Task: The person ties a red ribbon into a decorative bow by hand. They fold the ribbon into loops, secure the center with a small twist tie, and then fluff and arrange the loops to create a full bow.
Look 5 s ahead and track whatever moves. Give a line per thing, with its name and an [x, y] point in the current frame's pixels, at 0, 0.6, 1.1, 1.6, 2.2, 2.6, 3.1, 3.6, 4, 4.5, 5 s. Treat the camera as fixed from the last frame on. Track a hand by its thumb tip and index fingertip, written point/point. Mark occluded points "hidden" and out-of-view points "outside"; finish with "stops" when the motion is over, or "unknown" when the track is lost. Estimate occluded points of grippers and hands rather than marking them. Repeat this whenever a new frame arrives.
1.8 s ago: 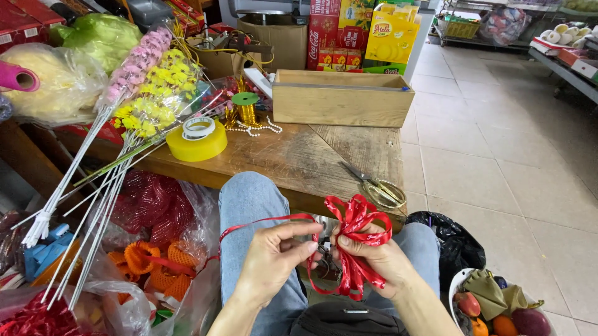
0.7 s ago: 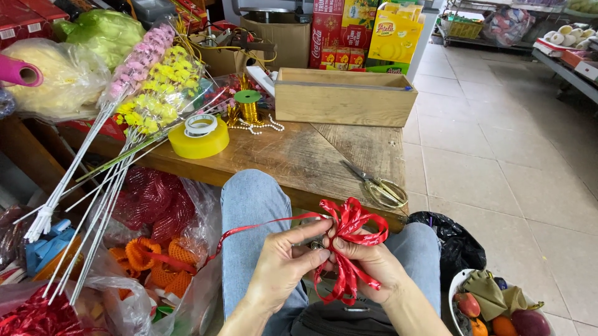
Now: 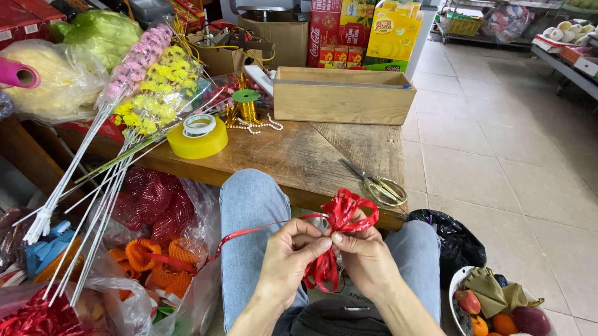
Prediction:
red ribbon bow: [335, 235] [332, 238] [313, 228] [294, 129] [353, 107] [421, 203] [271, 183] [261, 166] [267, 165] [261, 166] [289, 181]
gold-handled scissors: [377, 185] [377, 185] [375, 183] [374, 188] [332, 238] [345, 254] [369, 206] [344, 253] [311, 256] [298, 189] [322, 166]
left hand: [332, 241]/[321, 235] [328, 244]/[321, 243] [308, 238]/[305, 239] [286, 138]/[286, 145] [347, 124]/[337, 117] [394, 216]/[396, 204] [265, 190]/[258, 190] [258, 166]/[257, 165] [262, 164]/[261, 160] [261, 164]/[262, 164] [288, 184]/[280, 177]
right hand: [332, 237]/[334, 225] [329, 241]/[337, 232] [367, 208]/[364, 199] [376, 198]/[378, 199] [333, 286]/[346, 233] [352, 220]/[350, 213] [356, 223]/[377, 219] [340, 284]/[353, 249] [315, 290]/[331, 250] [292, 208]/[303, 195] [309, 188]/[327, 177]

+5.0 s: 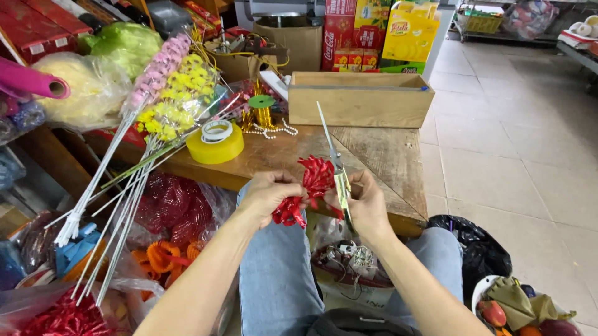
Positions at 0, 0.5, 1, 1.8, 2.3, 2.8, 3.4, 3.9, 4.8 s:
red ribbon bow: [306, 190] [271, 135] [283, 145] [331, 196] [335, 206] [326, 207] [341, 226] [340, 232] [339, 230]
gold-handled scissors: [339, 175] [328, 237] [334, 213] [396, 191] stops
left hand: [305, 194]/[297, 186] [268, 136]/[271, 134] [281, 148]/[277, 145] [327, 204]/[321, 199] [334, 214]/[325, 209] [324, 214]/[316, 210] [334, 234]/[331, 227] [337, 239]/[334, 233] [340, 248]/[334, 236]
right hand: [326, 197]/[344, 186] [323, 262]/[346, 233] [338, 226]/[353, 221] [338, 210]/[336, 207] [345, 222]/[339, 217] [382, 223]/[379, 218] [342, 239]/[344, 234] [340, 241]/[349, 241] [339, 238]/[344, 235]

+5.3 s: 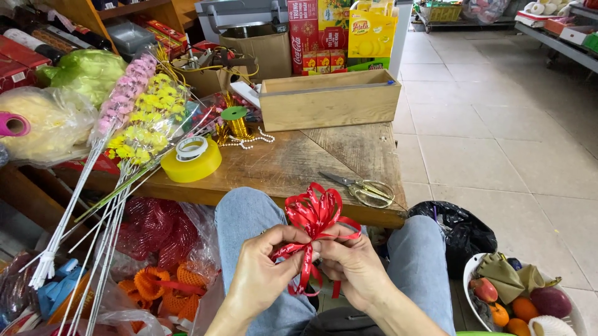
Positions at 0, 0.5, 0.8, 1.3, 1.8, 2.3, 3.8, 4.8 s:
red ribbon bow: [311, 233] [310, 240] [311, 239] [310, 238] [316, 264] [339, 285] [338, 299] [306, 319]
left hand: [309, 251]/[306, 242] [303, 245]/[310, 240] [305, 244]/[307, 237] [304, 244]/[308, 231] [307, 271]/[315, 264] [316, 281]/[322, 283] [327, 286]/[319, 290] [321, 316]/[318, 311]
right hand: [313, 246]/[323, 244] [315, 249]/[317, 248] [317, 247]/[317, 242] [314, 249]/[315, 243] [323, 257]/[325, 258] [338, 259]/[320, 260] [328, 246]/[330, 254] [329, 301]/[316, 302]

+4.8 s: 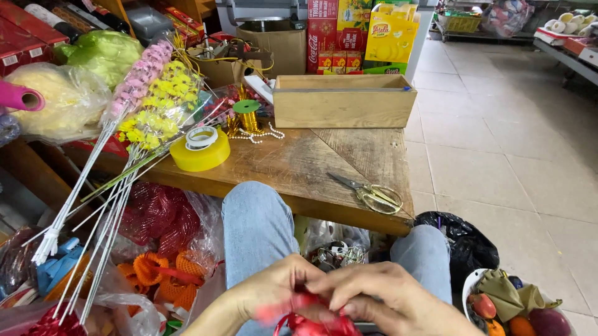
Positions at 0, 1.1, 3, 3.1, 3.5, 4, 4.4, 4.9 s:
red ribbon bow: [318, 321] [345, 330] [433, 243] [433, 244] [358, 303] [367, 301] [373, 288] [371, 335]
left hand: [330, 319]/[327, 313] outside unknown
right hand: [346, 306]/[332, 305] [348, 305]/[353, 290] [428, 294]/[442, 271] [399, 281]/[424, 257] [458, 271]/[425, 263] [396, 308]/[380, 307] [396, 247]/[385, 250] [415, 291]/[388, 300]

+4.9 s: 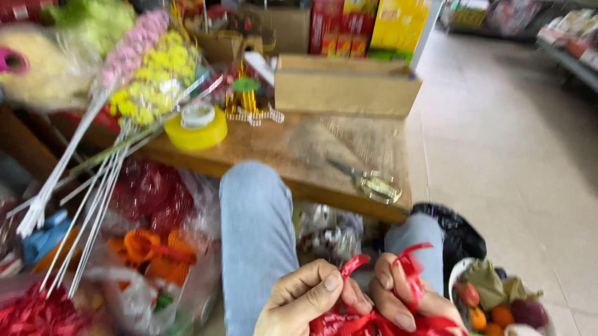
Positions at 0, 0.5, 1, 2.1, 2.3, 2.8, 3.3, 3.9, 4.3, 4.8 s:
red ribbon bow: [372, 323] outside [344, 259] [341, 260] [334, 259] [324, 248] [337, 248] [335, 244] [336, 245] [339, 256]
left hand: [338, 281]/[351, 302] [343, 317]/[349, 332] [319, 239]/[324, 240] [342, 261]/[343, 255] [324, 242]/[324, 248] [315, 231]/[312, 246] [325, 255]/[327, 248] [336, 257]/[336, 251] [330, 265]/[332, 265] [334, 260]/[331, 253]
right hand: [417, 281]/[389, 289] [406, 318]/[392, 296] [390, 287]/[403, 229] [356, 242]/[352, 234] [362, 237]/[363, 247] [340, 266]/[335, 239] [346, 255]/[348, 249] [353, 253]/[351, 237] [352, 239]/[356, 220] [368, 245]/[361, 222]

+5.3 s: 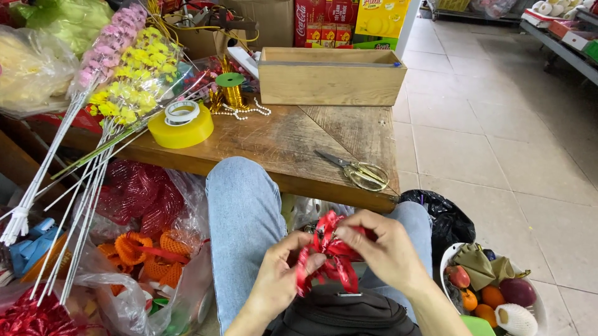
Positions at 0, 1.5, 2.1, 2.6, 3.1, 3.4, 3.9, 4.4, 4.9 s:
red ribbon bow: [327, 250] [330, 250] [335, 254] [326, 247] [316, 238] [324, 235] [315, 228] [329, 233] [320, 249]
left hand: [327, 257]/[322, 250] [319, 252]/[319, 243] [327, 256]/[326, 250] [315, 241]/[318, 241] [309, 233]/[314, 231] [306, 241]/[303, 230] [313, 241]/[313, 240] [320, 258]/[302, 214] [308, 231]/[308, 234]
right hand: [337, 234]/[334, 231] [351, 236]/[350, 236] [347, 231]/[343, 227] [348, 234]/[348, 235] [334, 247]/[332, 231] [351, 232]/[347, 226] [350, 245]/[357, 215] [350, 219]/[355, 221] [336, 245]/[330, 236]

